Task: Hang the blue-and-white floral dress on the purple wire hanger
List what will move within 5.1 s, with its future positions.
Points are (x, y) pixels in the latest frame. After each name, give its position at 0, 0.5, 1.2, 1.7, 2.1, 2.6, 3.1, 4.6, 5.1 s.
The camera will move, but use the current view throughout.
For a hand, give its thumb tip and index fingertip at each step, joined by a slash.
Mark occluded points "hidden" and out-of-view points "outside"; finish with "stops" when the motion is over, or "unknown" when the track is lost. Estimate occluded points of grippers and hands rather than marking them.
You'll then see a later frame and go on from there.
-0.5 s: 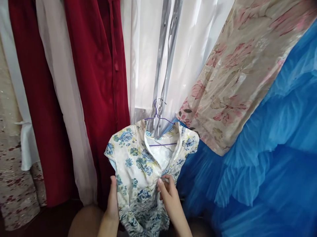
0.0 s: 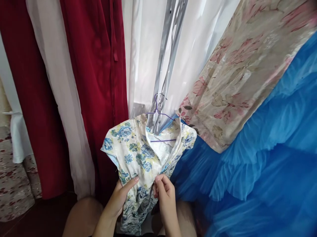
blue-and-white floral dress: (145, 171) (148, 175) (147, 162) (141, 163) (146, 163) (149, 170) (148, 168) (151, 164) (150, 166)
left hand: (136, 174)/(134, 165) (150, 186)/(151, 184) (145, 178)/(145, 183) (140, 179)/(141, 184) (138, 180)/(138, 175) (154, 182)/(155, 182) (151, 180)/(150, 185) (158, 189)/(158, 195) (152, 129)/(155, 125)
right hand: (159, 177)/(158, 188) (145, 187)/(143, 196) (147, 153)/(149, 157) (146, 148)/(144, 150) (147, 166)/(148, 172) (155, 179)/(154, 188) (153, 175)/(153, 180) (166, 122)/(162, 122) (163, 130)/(158, 128)

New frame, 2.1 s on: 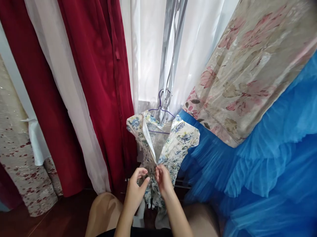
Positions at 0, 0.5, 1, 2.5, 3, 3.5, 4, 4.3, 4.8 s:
blue-and-white floral dress: (156, 161) (160, 168) (159, 166) (162, 162) (162, 165) (158, 157) (154, 165) (155, 173) (168, 196)
left hand: (149, 178)/(149, 173) (166, 180)/(167, 180) (163, 178)/(163, 183) (171, 187)/(172, 193) (161, 127)/(164, 122) (159, 112)/(159, 115) (117, 118)/(117, 120) (136, 137)/(137, 139) (172, 169)/(176, 167)
right hand: (158, 164)/(158, 170) (167, 177)/(167, 186) (164, 173)/(165, 178) (174, 119)/(171, 119) (172, 127)/(166, 125) (163, 135)/(156, 134) (154, 149)/(149, 149) (165, 165)/(163, 163) (173, 159)/(171, 164)

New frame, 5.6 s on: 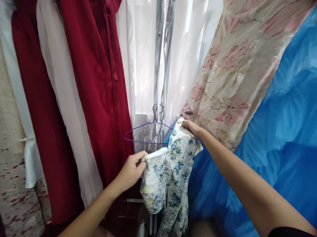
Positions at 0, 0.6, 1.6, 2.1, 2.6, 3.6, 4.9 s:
blue-and-white floral dress: (173, 178) (160, 174) (160, 167) (109, 207) (159, 169) (158, 186) (159, 177)
purple wire hanger: (154, 132) (154, 132) (147, 121) (113, 165) (177, 120) (166, 135) (166, 135)
left hand: (145, 162)/(146, 165) (119, 150)/(120, 152) (134, 124)/(130, 129) (145, 125)/(142, 140) unknown
right hand: (180, 124)/(181, 125) (174, 133)/(174, 133) (188, 113)/(178, 119) (155, 163)/(151, 135) (197, 137)/(200, 135) (170, 187)/(173, 193) (167, 177)/(166, 190)

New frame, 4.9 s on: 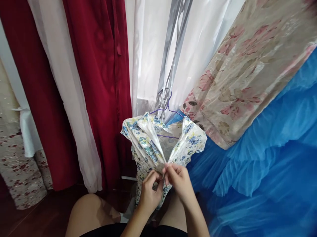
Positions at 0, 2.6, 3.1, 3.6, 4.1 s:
blue-and-white floral dress: (156, 161) hidden hidden (164, 198) (147, 165)
left hand: (162, 179)/(161, 186) (181, 182)/(188, 166) unknown

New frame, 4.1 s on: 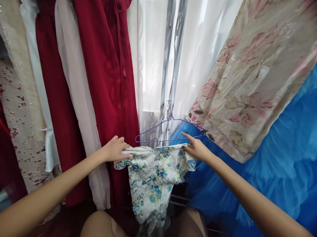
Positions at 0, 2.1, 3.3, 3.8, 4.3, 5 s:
blue-and-white floral dress: (154, 181) (157, 175) (139, 196) (150, 188) (158, 182) (164, 182)
purple wire hanger: (171, 129) (168, 126) hidden hidden (169, 133) (159, 129)
left hand: (132, 157)/(130, 153) (121, 132)/(124, 131) unknown
right hand: (184, 147)/(181, 135) (207, 136)/(198, 137) (182, 200)/(173, 200) (184, 230)/(173, 233) (176, 207)/(174, 204) (165, 199)/(165, 211)

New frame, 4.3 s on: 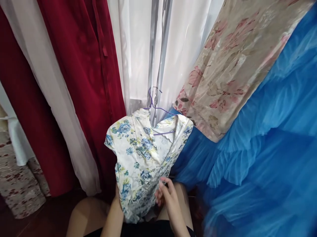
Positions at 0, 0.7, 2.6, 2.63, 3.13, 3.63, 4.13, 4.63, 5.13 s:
blue-and-white floral dress: (145, 165) (150, 164) (146, 170) (146, 171) (164, 192) (158, 162) (152, 156) (143, 150) (154, 152)
purple wire hanger: (154, 119) (144, 115) (144, 115) (144, 115) (144, 115) (144, 115) (144, 115) (146, 115) (147, 101)
left hand: (126, 167)/(129, 161) (147, 179)/(145, 171) (136, 135)/(137, 139) (136, 135)/(137, 139) (158, 182)/(153, 184) (140, 141)/(131, 147) (115, 137)/(116, 139) (123, 111)/(121, 109) (127, 103)/(128, 107)
right hand: (160, 183)/(159, 181) (150, 178)/(150, 187) (151, 167)/(153, 166) (151, 169)/(153, 165) (167, 166)/(165, 166) (171, 114)/(171, 116) (166, 119)/(165, 120) (174, 121)/(170, 129) (198, 90)/(183, 102)

